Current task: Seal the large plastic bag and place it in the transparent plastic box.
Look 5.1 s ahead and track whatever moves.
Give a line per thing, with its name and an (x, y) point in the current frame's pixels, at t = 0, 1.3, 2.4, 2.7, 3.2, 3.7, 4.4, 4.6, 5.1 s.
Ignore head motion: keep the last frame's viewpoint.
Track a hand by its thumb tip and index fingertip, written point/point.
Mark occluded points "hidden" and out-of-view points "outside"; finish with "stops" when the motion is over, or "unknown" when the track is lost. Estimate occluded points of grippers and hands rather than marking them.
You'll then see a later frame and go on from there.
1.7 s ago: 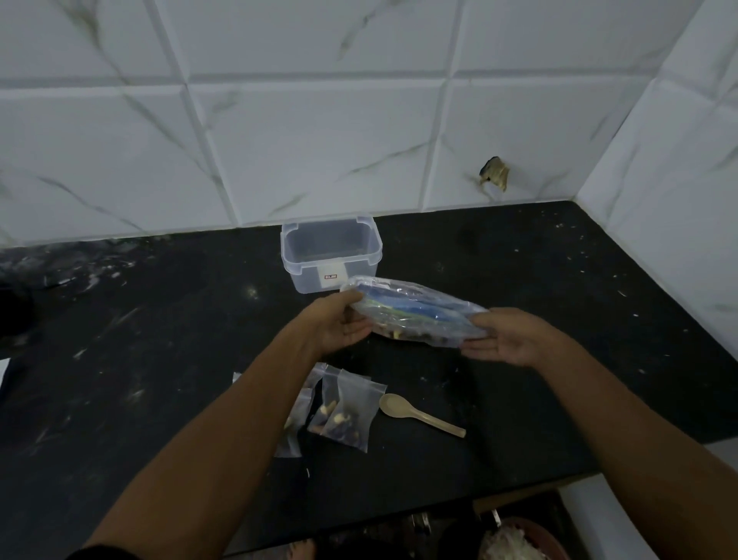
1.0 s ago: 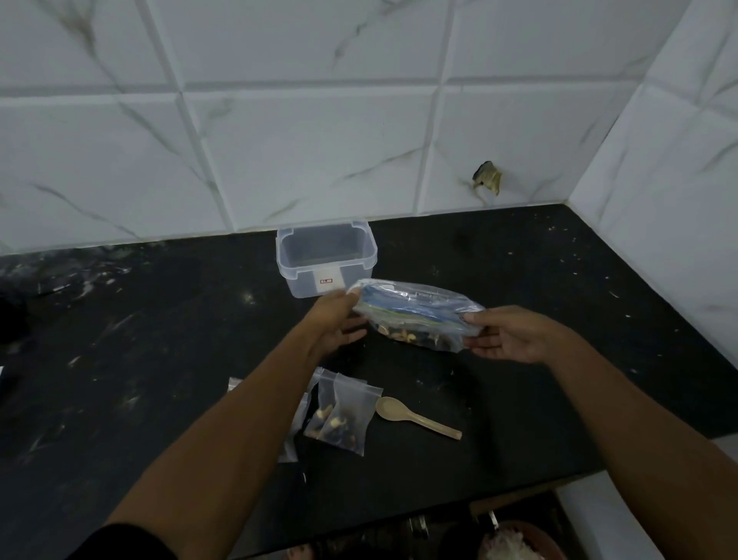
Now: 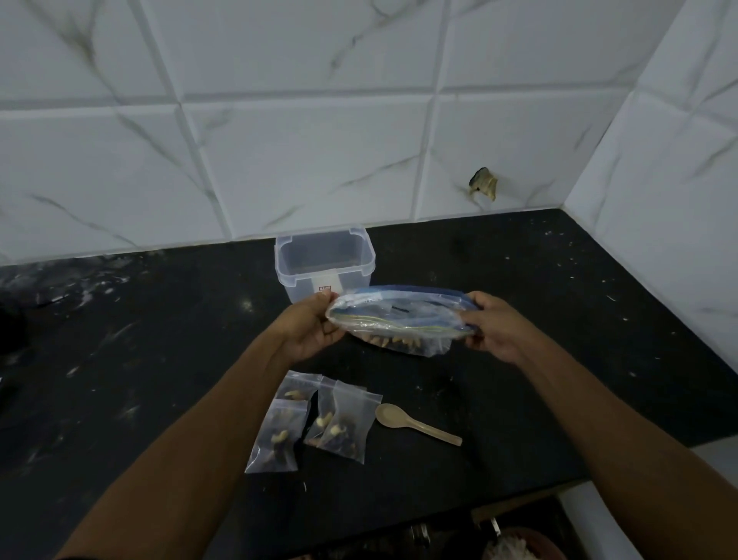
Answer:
large clear zip bag of nuts with blue seal: (402, 320) (404, 301) (400, 303) (404, 307) (401, 308) (396, 309) (399, 310) (400, 312) (406, 312)
left hand: (335, 295)/(344, 298) (337, 279)/(347, 283) (337, 278)/(330, 284) (352, 297)/(341, 293) (333, 283)/(335, 281) (327, 273)/(345, 271) (327, 279)/(344, 271) (327, 279)/(345, 271) (333, 277)/(348, 267)
right hand: (457, 316)/(450, 309) (476, 277)/(454, 278) (474, 294)/(472, 297) (458, 309)/(457, 302) (451, 302)/(452, 294) (454, 308)/(447, 302) (463, 291)/(469, 283) (464, 292)/(471, 288) (464, 286)/(471, 290)

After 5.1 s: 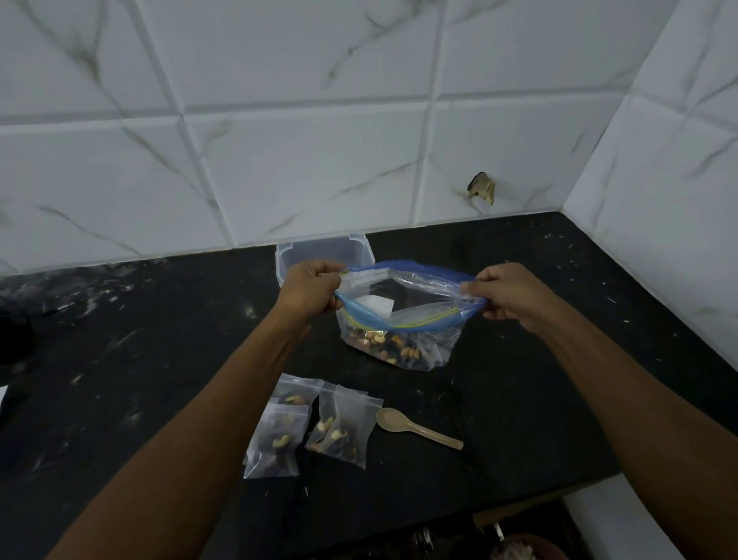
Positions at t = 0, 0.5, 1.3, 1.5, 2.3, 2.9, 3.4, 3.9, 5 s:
large clear zip bag of nuts with blue seal: (405, 316) (411, 322) (406, 313) (407, 313) (403, 313) (405, 311) (402, 314) (412, 303) (371, 312)
left hand: (332, 282)/(346, 272) (336, 285)/(347, 278) (337, 283)/(344, 273) (336, 280)/(345, 271) (326, 280)/(336, 275) (328, 278)/(332, 285) (336, 274)/(341, 282) (342, 274)/(345, 262) (429, 277)/(418, 233)
right hand: (462, 289)/(469, 293) (481, 282)/(488, 284) (462, 282)/(474, 274) (473, 287)/(479, 283) (469, 283)/(466, 284) (477, 269)/(476, 256) (476, 294)/(468, 265) (490, 253)/(480, 276) (447, 274)/(432, 262)

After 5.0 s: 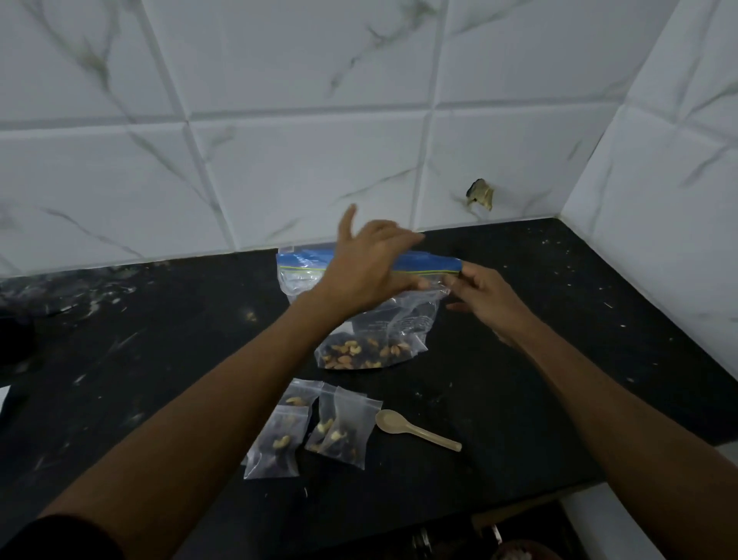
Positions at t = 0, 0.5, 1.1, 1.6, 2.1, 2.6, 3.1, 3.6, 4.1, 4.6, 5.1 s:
large clear zip bag of nuts with blue seal: (371, 314) (374, 310) (375, 297) (372, 296) (390, 310) (405, 280) (411, 291) (404, 304) (400, 300) (396, 297) (396, 294)
left hand: (428, 280)/(417, 237) (435, 247)/(432, 245) (426, 219)/(422, 219) (277, 246)/(275, 233) (329, 315)/(327, 299) (336, 336)/(341, 326) (339, 350)/(341, 327) (338, 228)/(343, 229) (348, 238)/(349, 241) (340, 237)/(339, 246) (329, 239)/(329, 244)
right hand: (445, 277)/(431, 265) (419, 347)/(422, 347) (426, 357)/(435, 339) (440, 254)/(433, 246) (306, 262)/(313, 251) (357, 218)/(362, 224) (362, 216)/(366, 221) (353, 257)/(377, 252) (354, 242)/(361, 241) (380, 244)/(399, 244) (408, 244)/(425, 243)

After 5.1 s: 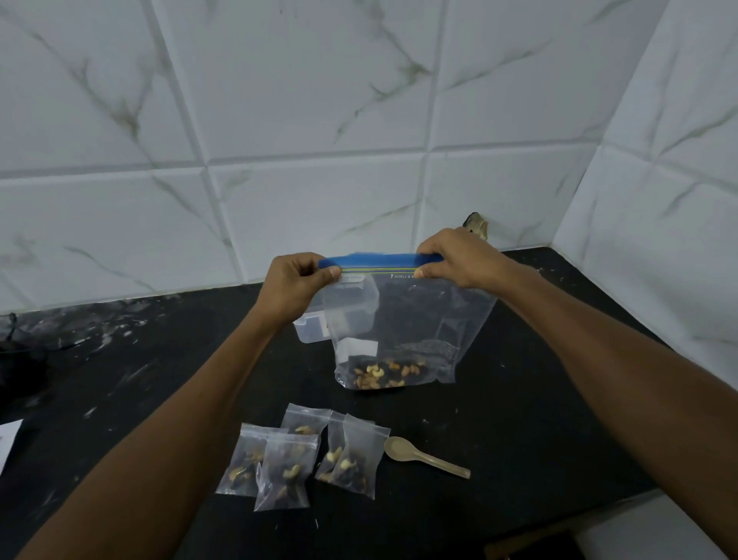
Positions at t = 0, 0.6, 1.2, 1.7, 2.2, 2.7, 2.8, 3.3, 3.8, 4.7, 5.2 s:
left hand: (339, 271)/(339, 275) (322, 266)/(323, 269) (427, 256)/(423, 259) (451, 258)/(445, 258) (427, 259)/(419, 260) (409, 254)/(402, 258) (408, 257)/(399, 257) (384, 260)/(377, 257) (367, 262)/(360, 255) (353, 269)/(353, 269) (359, 265)/(360, 267)
right hand: (412, 275)/(428, 274) (440, 275)/(459, 278) (448, 277)/(451, 271) (460, 276)/(463, 272) (450, 273)/(449, 269) (425, 263)/(430, 265) (425, 264)/(431, 269) (410, 264)/(413, 265) (398, 267)/(403, 267) (373, 269)/(377, 270) (400, 269)/(401, 266)

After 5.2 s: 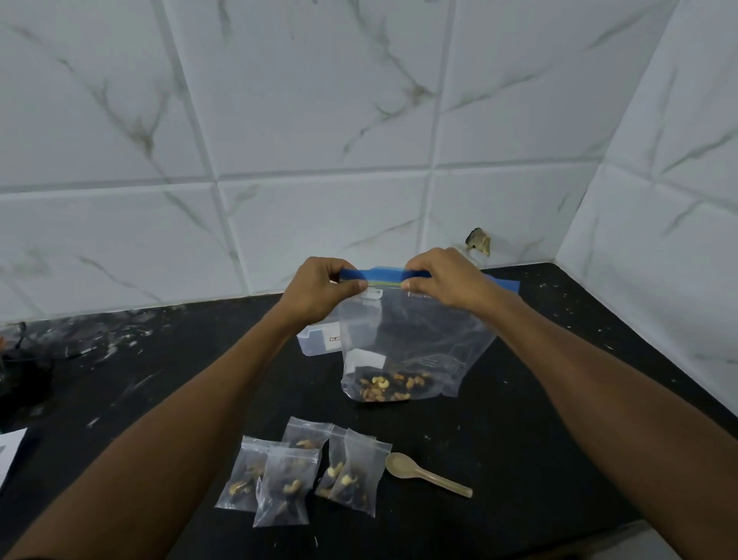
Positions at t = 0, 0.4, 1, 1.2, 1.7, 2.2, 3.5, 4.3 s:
large clear zip bag of nuts with blue seal: (413, 335) (408, 331) (406, 330) (402, 330) (395, 326) (392, 329) (384, 357) (391, 382)
left hand: (363, 280)/(364, 282) (352, 278)/(353, 276) (347, 277)/(348, 274) (340, 275)/(343, 273) (330, 273)/(331, 269) (341, 353)/(344, 342) (319, 345)/(326, 347) (316, 378)/(325, 381)
right hand: (403, 284)/(404, 281) (427, 287)/(438, 292) (455, 283)/(466, 291) (459, 288)/(468, 288) (465, 306)/(462, 282) (440, 343)/(436, 328) (455, 353)/(450, 340) (455, 364)/(447, 366)

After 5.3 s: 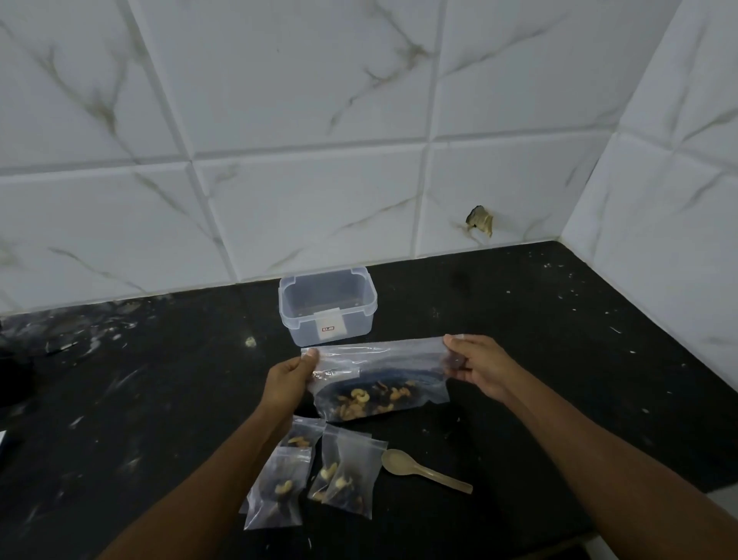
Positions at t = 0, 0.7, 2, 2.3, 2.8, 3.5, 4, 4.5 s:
large clear zip bag of nuts with blue seal: (379, 379) (384, 394) (353, 318) (312, 242) (319, 264) (320, 283) (323, 290) (326, 296)
left hand: (315, 353)/(325, 367) (338, 387)/(329, 387) (315, 318)/(309, 310) (276, 240)/(264, 239) (286, 267)/(269, 268) (295, 286)/(290, 281) (301, 292)/(297, 285) (312, 304)/(313, 278)
right hand: (444, 341)/(440, 343) (426, 395)/(427, 364) (393, 311)/(401, 305) (353, 240)/(362, 229) (351, 260)/(354, 249) (353, 280)/(354, 277) (346, 290)/(353, 282) (345, 294)/(348, 290)

